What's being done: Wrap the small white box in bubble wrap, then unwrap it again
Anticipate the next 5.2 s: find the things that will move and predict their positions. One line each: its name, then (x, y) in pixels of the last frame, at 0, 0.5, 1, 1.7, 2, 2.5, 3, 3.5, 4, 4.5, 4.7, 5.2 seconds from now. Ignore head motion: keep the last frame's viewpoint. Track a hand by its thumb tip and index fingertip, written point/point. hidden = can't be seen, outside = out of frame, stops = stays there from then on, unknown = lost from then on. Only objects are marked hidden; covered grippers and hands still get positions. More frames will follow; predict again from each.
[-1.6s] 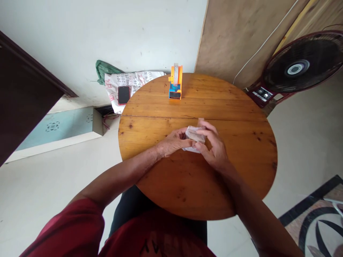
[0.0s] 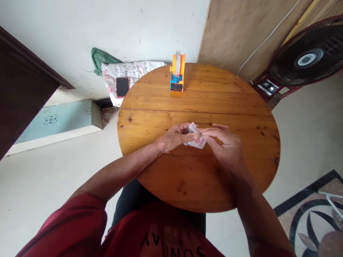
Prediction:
small white box with red logo: (197, 138) (195, 136) (194, 131) (198, 134) (198, 134) (195, 136) stops
bubble wrap sheet: (196, 137) (194, 136) (193, 130) (197, 133) (197, 134) (193, 136) (193, 137) (194, 137) (195, 137) (193, 136) (195, 137) (192, 135)
left hand: (202, 138)/(200, 132) (200, 130)/(199, 132) (195, 124)/(198, 124) (199, 129)/(202, 126) (196, 123)/(200, 124) (197, 132)/(195, 130) (197, 133)/(197, 126) (198, 131)/(199, 132) (194, 137)/(196, 135) (191, 133)/(196, 125) (195, 140)/(199, 133) (189, 132)/(193, 118)
right hand: (205, 135)/(199, 138) (204, 138)/(195, 134) (204, 141)/(197, 134) (199, 143)/(204, 125) (199, 143)/(203, 126) (197, 141)/(198, 129) stops

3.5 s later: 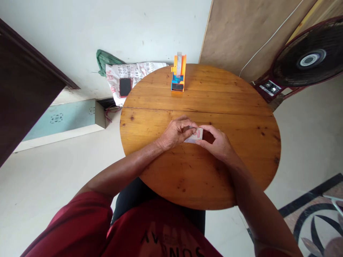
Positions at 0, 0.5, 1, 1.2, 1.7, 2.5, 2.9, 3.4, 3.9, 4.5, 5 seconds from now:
left hand: (198, 129)/(198, 130) (194, 135)/(196, 134) (190, 131)/(195, 123) (195, 138)/(199, 131) (189, 130)/(193, 116) (193, 132)/(192, 126) (195, 131)/(191, 129) (179, 114)/(178, 113) (178, 117)/(176, 117) (183, 141)/(183, 140) (184, 140)/(184, 142)
right hand: (197, 140)/(197, 129) (197, 140)/(197, 130) (197, 139)/(196, 129) (197, 139)/(197, 127) (197, 140)/(197, 127) (195, 142)/(197, 124) (197, 140)/(196, 125) (218, 125)/(217, 121) (217, 126)/(214, 124) (202, 145)/(203, 144) (199, 141)/(202, 143)

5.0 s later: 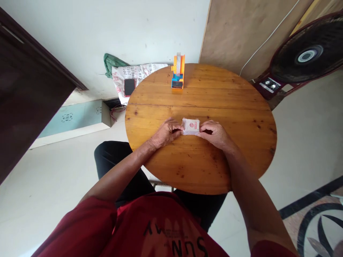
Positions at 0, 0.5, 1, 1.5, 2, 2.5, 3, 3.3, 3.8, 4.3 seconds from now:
left hand: (183, 131)/(183, 134) (183, 132)/(181, 119) (187, 136)/(190, 118) (188, 137)/(191, 117) (188, 137)/(193, 122) (188, 138)/(191, 117) (188, 138)/(191, 121) (185, 130)/(187, 118) (183, 125)/(185, 126) (183, 125)/(185, 124)
right hand: (197, 133)/(200, 135) (198, 133)/(202, 116) (192, 137)/(193, 123) (193, 137)/(194, 120) (192, 136)/(191, 125) (194, 138)/(194, 118) (192, 137)/(190, 122) (198, 134)/(196, 118) (192, 135)/(191, 122) (193, 138)/(192, 120)

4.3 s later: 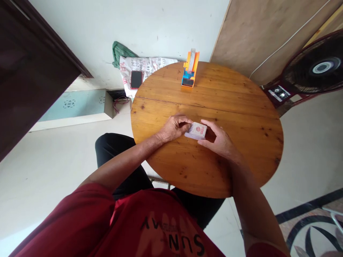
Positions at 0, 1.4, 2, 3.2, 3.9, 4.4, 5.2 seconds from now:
bubble wrap sheet: (196, 131) (196, 134) (198, 134) (205, 136) (199, 140) (194, 142) (200, 130)
left hand: (190, 125)/(193, 125) (194, 130)/(199, 128) (196, 133)/(197, 122) unknown
right hand: (199, 140)/(200, 121) (203, 129)/(201, 129) (206, 126)/(202, 129) (229, 118)/(224, 121) (241, 117)/(239, 119) (201, 129)/(202, 128) (221, 120)/(221, 123)

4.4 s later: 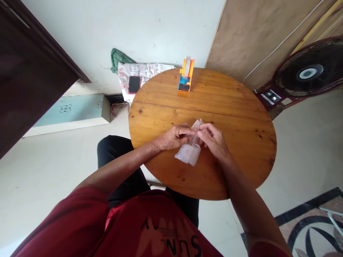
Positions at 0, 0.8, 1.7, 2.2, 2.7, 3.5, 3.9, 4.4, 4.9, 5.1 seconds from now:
bubble wrap sheet: (191, 145) (197, 132) (199, 126) (194, 129) (193, 127) (189, 139) (188, 139) (183, 139) (189, 139) (189, 139)
left hand: (195, 140)/(198, 138) (187, 121)/(184, 121) (178, 109)/(173, 107) (190, 123)/(192, 120) (176, 134)/(187, 124) (181, 182)/(179, 184) (188, 164)/(190, 166) (197, 169)/(197, 167) (200, 169)/(204, 165) (203, 169)/(213, 161)
right hand: (197, 132)/(199, 131) (216, 123)/(217, 126) (225, 119)/(226, 120) (206, 139)/(210, 128) (208, 133)/(204, 129) (213, 134)/(209, 133) (214, 131)/(213, 127) (200, 130)/(204, 124) unknown

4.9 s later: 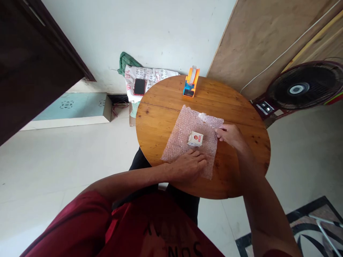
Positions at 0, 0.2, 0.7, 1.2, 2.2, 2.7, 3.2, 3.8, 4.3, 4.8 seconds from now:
small white box with red logo: (196, 139) (196, 139) (196, 139) (196, 139) (198, 136) (210, 130) (210, 129) (212, 129) (216, 129) (237, 141)
left hand: (202, 169)/(205, 165) (205, 169)/(214, 162) (202, 171)/(210, 162) (203, 172)/(210, 163) (204, 173)/(210, 163) (203, 173)/(211, 163) (200, 151)/(205, 144) (199, 163)/(200, 140) stops

